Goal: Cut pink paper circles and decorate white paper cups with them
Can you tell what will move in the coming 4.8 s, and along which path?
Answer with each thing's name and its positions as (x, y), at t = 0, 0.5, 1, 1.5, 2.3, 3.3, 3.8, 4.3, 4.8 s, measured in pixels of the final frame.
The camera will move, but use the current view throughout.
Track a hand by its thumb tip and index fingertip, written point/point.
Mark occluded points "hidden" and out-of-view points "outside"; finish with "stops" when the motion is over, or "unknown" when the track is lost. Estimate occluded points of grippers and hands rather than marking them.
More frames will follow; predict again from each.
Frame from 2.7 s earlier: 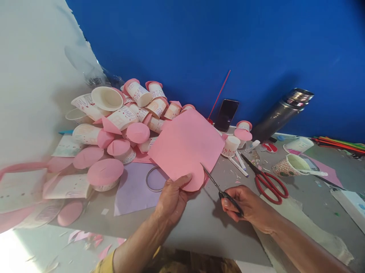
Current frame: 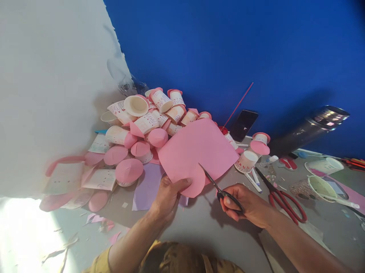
black-handled scissors: (221, 193) (222, 192) (221, 195) (217, 194) (217, 194) (227, 197) (218, 208) (216, 203) (214, 202)
pink paper sheet: (197, 153) (201, 156) (200, 157) (199, 157) (199, 158) (211, 162) (206, 166) stops
left hand: (193, 178)/(193, 171) (192, 178)/(191, 174) (187, 181)/(187, 177) (186, 182)/(185, 176) (187, 183)/(185, 175) (187, 178)/(190, 169) (183, 185)/(189, 178) (184, 188)/(189, 178) (184, 189)/(189, 177)
right hand: (223, 200)/(225, 212) (224, 201)/(229, 212) (221, 206)/(230, 215) (219, 202)/(222, 213) (220, 202)/(224, 216) (226, 209)/(231, 220) (219, 216)/(220, 234) (219, 207)/(217, 227) (217, 207)/(216, 224)

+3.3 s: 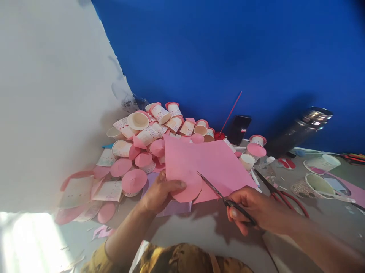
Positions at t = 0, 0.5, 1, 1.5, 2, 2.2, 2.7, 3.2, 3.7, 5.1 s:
black-handled scissors: (226, 200) (218, 211) (216, 207) (215, 206) (215, 206) (216, 207) (215, 206) stops
pink paper sheet: (208, 168) (205, 171) (207, 173) (205, 173) (207, 173) (206, 171) (204, 171) (204, 170) (204, 171) (201, 172)
left hand: (187, 185)/(189, 176) (184, 191)/(190, 184) (186, 194)/(190, 184) (186, 195)/(190, 184) (186, 196)/(189, 187) (185, 197)/(190, 188) (183, 198)/(191, 188) (182, 199)/(191, 189) (179, 197)/(185, 191) (177, 200)/(184, 191)
right hand: (224, 211)/(231, 222) (219, 219)/(222, 237) (218, 209)/(219, 230) (217, 210)/(218, 227) (217, 211)/(221, 228) (217, 211)/(222, 227) (217, 212)/(221, 229) (216, 211)/(222, 227) (216, 213)/(222, 227) (215, 212)/(223, 224)

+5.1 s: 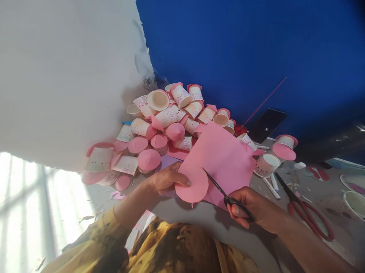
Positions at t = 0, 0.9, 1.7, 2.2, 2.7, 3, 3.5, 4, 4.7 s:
black-handled scissors: (227, 199) (227, 198) (227, 197) (225, 197) (224, 196) (223, 194) (221, 193) (220, 195) (222, 198)
pink paper sheet: (220, 164) (217, 173) (217, 182) (216, 191) (215, 198) (213, 196) (212, 198) stops
left hand: (191, 187)/(198, 179) (190, 191)/(197, 182) (188, 192)/(199, 181) (188, 195)/(194, 186) (185, 189)/(192, 182) (190, 175)/(191, 172) (191, 174)/(190, 173) (190, 179)/(190, 176) (191, 185)/(194, 177)

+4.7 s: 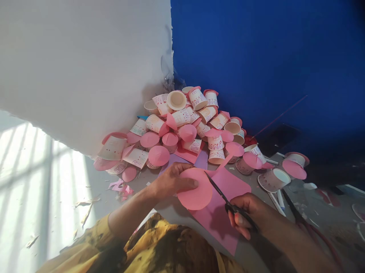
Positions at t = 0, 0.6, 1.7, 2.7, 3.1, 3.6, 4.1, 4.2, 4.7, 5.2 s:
black-handled scissors: (229, 205) (229, 205) (227, 204) (228, 207) (228, 206) (227, 207) (226, 209) (226, 209) (227, 211) (244, 192)
pink paper circle: (195, 189) (194, 192) (193, 195) (192, 199) (194, 200) (198, 199) (197, 203) (196, 204) (197, 205) (217, 198)
left hand: (201, 186)/(203, 179) (203, 189)/(202, 185) (202, 194)/(200, 189) (202, 202)/(195, 194) (204, 202)/(196, 196) (205, 200)/(203, 198) (205, 204)/(200, 201) (204, 205)/(200, 202) (205, 207)/(202, 204) (222, 195)/(210, 194)
right hand: (231, 216)/(235, 227) (231, 218)/(239, 230) (229, 217)/(238, 227) (231, 224)/(242, 232) (230, 222)/(241, 230) (227, 227)/(235, 228) (225, 226)/(235, 229) (225, 226)/(234, 231) (226, 227)/(237, 234) (233, 211)/(232, 203)

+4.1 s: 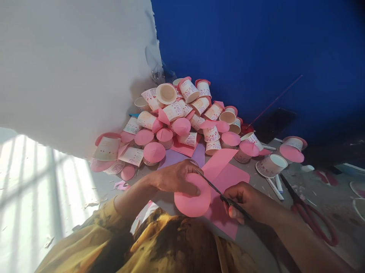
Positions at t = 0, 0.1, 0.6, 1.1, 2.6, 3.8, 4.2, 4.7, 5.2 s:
black-handled scissors: (223, 197) (223, 198) (224, 199) (238, 180) (257, 178) (239, 187) (238, 188) (248, 178) (257, 174)
pink paper circle: (193, 195) (192, 195) (193, 197) (213, 188) (231, 180) (214, 179) (213, 180) (219, 179) (231, 172)
left hand: (200, 195)/(196, 192) (199, 196)/(196, 194) (200, 198)/(197, 195) (217, 185)/(206, 185) (241, 179)/(231, 176) (228, 173)/(224, 175) (226, 173)/(220, 174) (229, 170)/(218, 172) (235, 174)/(236, 173)
right hand: (222, 214)/(232, 216) (222, 214)/(231, 218) (222, 214)/(234, 220) (227, 199)/(228, 191) (240, 184)/(243, 179) (242, 197)/(242, 206) (237, 197)/(243, 206) (237, 186)/(233, 183) (240, 178)/(245, 179)

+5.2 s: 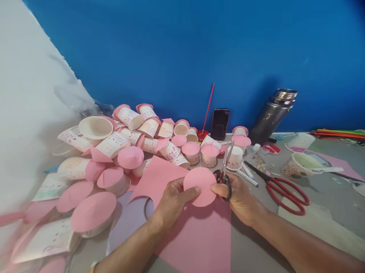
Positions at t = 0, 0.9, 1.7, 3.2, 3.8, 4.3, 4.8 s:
black-handled scissors: (223, 175) (209, 190) (210, 191) (212, 192) (212, 193) (215, 179) (222, 180)
pink paper circle: (200, 187) (182, 182) (181, 183) (183, 186) (183, 187) (189, 191) (196, 198)
left hand: (203, 187)/(206, 184) (183, 172)/(183, 168) (183, 172)/(182, 171) (187, 177)/(189, 178) (188, 178)/(189, 179) (196, 183)/(193, 178) (201, 187)/(200, 189)
right hand: (210, 188)/(217, 187) (210, 196)/(214, 212) (208, 200)/(218, 212) (215, 203)/(220, 214) (215, 204)/(224, 213) (211, 192)/(218, 198) (206, 195)/(212, 191)

